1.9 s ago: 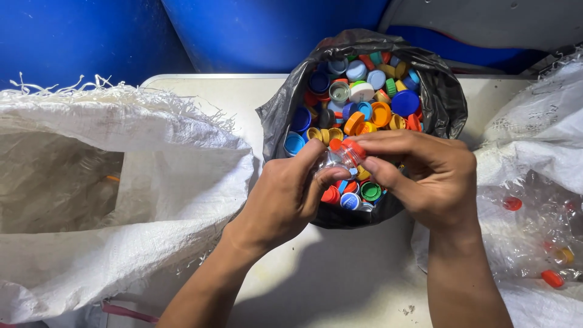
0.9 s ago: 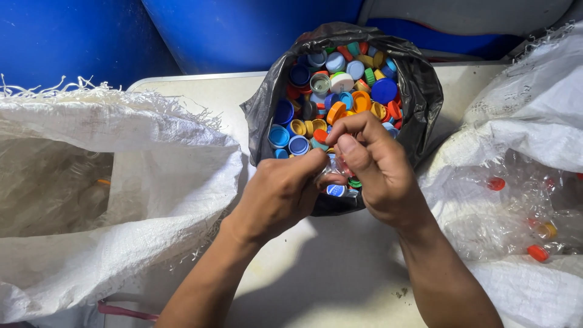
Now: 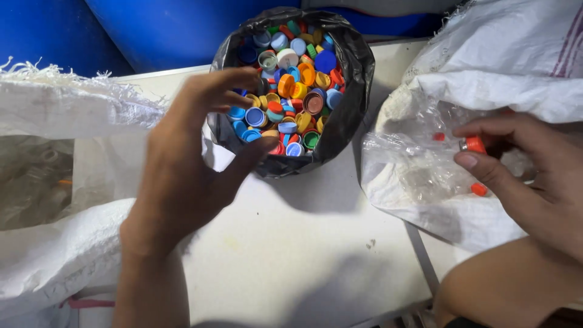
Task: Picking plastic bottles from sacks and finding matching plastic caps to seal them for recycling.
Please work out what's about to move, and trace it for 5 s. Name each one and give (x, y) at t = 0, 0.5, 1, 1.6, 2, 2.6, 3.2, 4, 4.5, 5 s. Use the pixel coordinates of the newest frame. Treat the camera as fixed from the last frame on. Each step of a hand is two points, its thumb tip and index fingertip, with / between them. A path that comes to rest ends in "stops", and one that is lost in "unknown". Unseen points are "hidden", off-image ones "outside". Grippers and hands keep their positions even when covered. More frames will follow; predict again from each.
small clear plastic bottle: (435, 159) (453, 165) hidden hidden hidden hidden hidden (423, 163) stops
red bottle cap: (475, 146) (473, 171) (461, 172) stops
wide-mouth clear plastic bottle: hidden hidden hidden hidden hidden hidden (271, 213) (226, 112) (227, 114) (230, 123)
orange bottle cap: (286, 86) (286, 86) (286, 86) (286, 86) (286, 86) (286, 86) (286, 86) (275, 90) (280, 74) (267, 110)
left hand: (278, 147)/(247, 81) outside/(238, 265) (247, 255)/(234, 241) (253, 234)/(247, 233) (260, 230)/(261, 228) (252, 226)/(250, 228) (214, 208)/(241, 206) (234, 124)/(217, 92) (237, 126)/(220, 95) (245, 134)/(231, 107)
right hand: (466, 161)/(464, 132) (463, 185)/(471, 165) (315, 295)/(289, 241) (45, 185)/(31, 172) (61, 168)/(55, 167) (54, 176)/(58, 167) (295, 206)/(275, 169) (270, 102)/(265, 76) (274, 85)/(277, 66) (270, 119)/(263, 90)

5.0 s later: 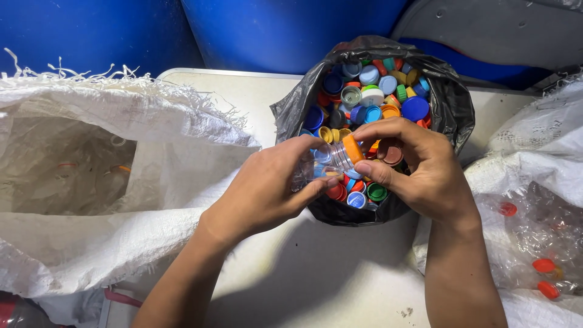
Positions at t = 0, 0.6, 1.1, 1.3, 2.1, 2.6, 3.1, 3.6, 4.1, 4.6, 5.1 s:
wide-mouth clear plastic bottle: (317, 164) (319, 172) (323, 181) (328, 186) (324, 209) (342, 179) (349, 204) (346, 192) (346, 193) (471, 236) hidden
orange bottle cap: (353, 150) (357, 160) (365, 169) hidden hidden hidden hidden hidden hidden (581, 264) hidden
left hand: (332, 182)/(321, 145) (331, 191)/(325, 157) (338, 202)/(332, 160) (346, 207)/(342, 170) (348, 238)/(341, 204) (357, 200)/(343, 156) (364, 240)/(350, 227) (360, 215)/(339, 182) (367, 220)/(343, 178) (385, 275)/(381, 185) outside/(381, 276)
right hand: (360, 170)/(361, 135) (364, 165)/(359, 118) (353, 183)/(352, 128) (356, 159)/(344, 133) (356, 203)/(344, 180) (376, 142)/(354, 137) (377, 185)/(357, 164) (375, 162)/(356, 151) (370, 164)/(353, 157) (527, 264)/(540, 224) (549, 257)/(550, 243)

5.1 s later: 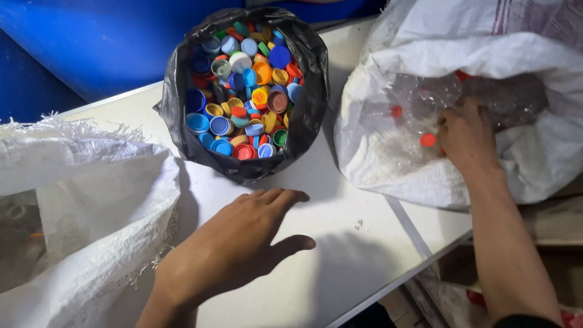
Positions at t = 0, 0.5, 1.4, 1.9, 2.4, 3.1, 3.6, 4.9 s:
tall clear bottle with red neck ring: hidden hidden hidden hidden hidden (207, 133) (156, 98) (209, 135)
left hand: (311, 246)/(301, 196) (306, 246)/(312, 228) (300, 201)/(308, 201) (316, 203)/(321, 209) (308, 209)/(318, 208) (291, 238)/(304, 229) (136, 96)/(158, 79) (215, 146)/(214, 132)
right hand: (444, 130)/(440, 119) (361, 120)/(353, 87) (61, 212)/(52, 209) (22, 214)/(21, 205) (65, 235)/(47, 229) (245, 134)/(239, 102) (252, 129)/(241, 99) (256, 113)/(242, 98)

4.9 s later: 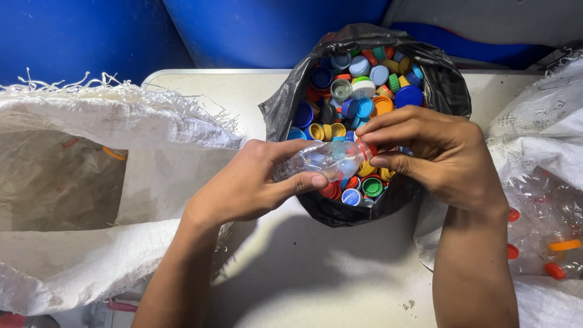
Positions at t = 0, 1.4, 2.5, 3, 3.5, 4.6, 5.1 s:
tall clear bottle with red neck ring: (317, 161) (314, 163) (446, 183) outside hidden hidden hidden
red bottle cap: (368, 146) (332, 168) (523, 199) outside hidden hidden hidden
left hand: (325, 181)/(319, 155) (311, 130)/(317, 140) (362, 203)/(337, 109) (372, 225)/(344, 159) (369, 313)/(370, 298) (351, 262)/(353, 248) (335, 265)/(333, 264)
right hand: (378, 159)/(372, 139) (321, 182)/(336, 153) (503, 210)/(507, 202) outside (444, 225)/(453, 207) (69, 172)/(52, 161) (277, 200)/(273, 170)

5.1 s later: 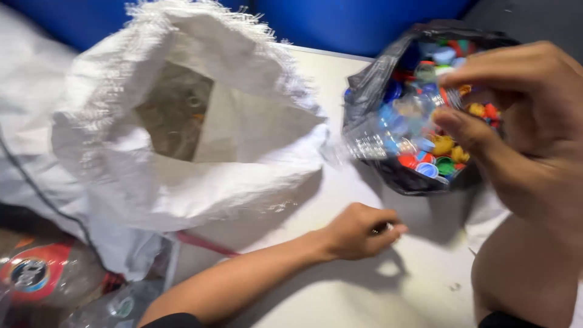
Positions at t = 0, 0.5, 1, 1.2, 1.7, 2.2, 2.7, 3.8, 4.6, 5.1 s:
small clear bottle with red neck ring: (387, 130) (392, 236) (376, 217) (374, 210) (373, 208) (370, 214) (372, 220) (403, 220) hidden hidden
red bottle cap: hidden hidden hidden hidden hidden (395, 191) (398, 201) (438, 202) outside hidden
left hand: (403, 233)/(396, 235) (399, 232)/(406, 214) (392, 214)/(385, 198) (388, 207)/(377, 197) (391, 212)/(386, 196) (387, 224)/(386, 223) (383, 223)/(379, 232) (405, 243)/(404, 195) (415, 223)/(413, 198) (419, 237)/(413, 227)
right hand: (436, 121)/(456, 84) (423, 169)/(416, 141) (430, 98)/(437, 84) (432, 102)/(440, 94) (421, 165)/(410, 146) (404, 205)/(395, 185) (403, 213)/(395, 199) (433, 212)/(435, 195) outside outside

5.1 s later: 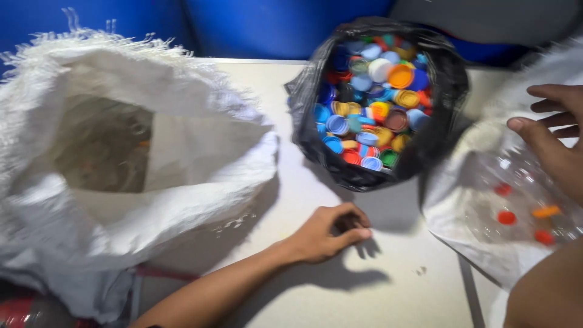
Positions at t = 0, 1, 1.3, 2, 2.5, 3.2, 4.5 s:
clear bottle with green neck ring: hidden hidden hidden (271, 205) (356, 240) (343, 209) (327, 197)
left hand: (366, 233)/(363, 223) (361, 232)/(351, 230) (362, 230)/(359, 221) (356, 231)/(350, 227) (338, 248)/(357, 227) (326, 232)/(342, 209) (314, 211)/(333, 199)
right hand: (511, 123)/(531, 93) (139, 147)/(128, 139) (132, 147)/(125, 134) (307, 193)/(283, 162) (365, 199)/(369, 169) (378, 106)/(384, 98) (384, 158)/(387, 144)

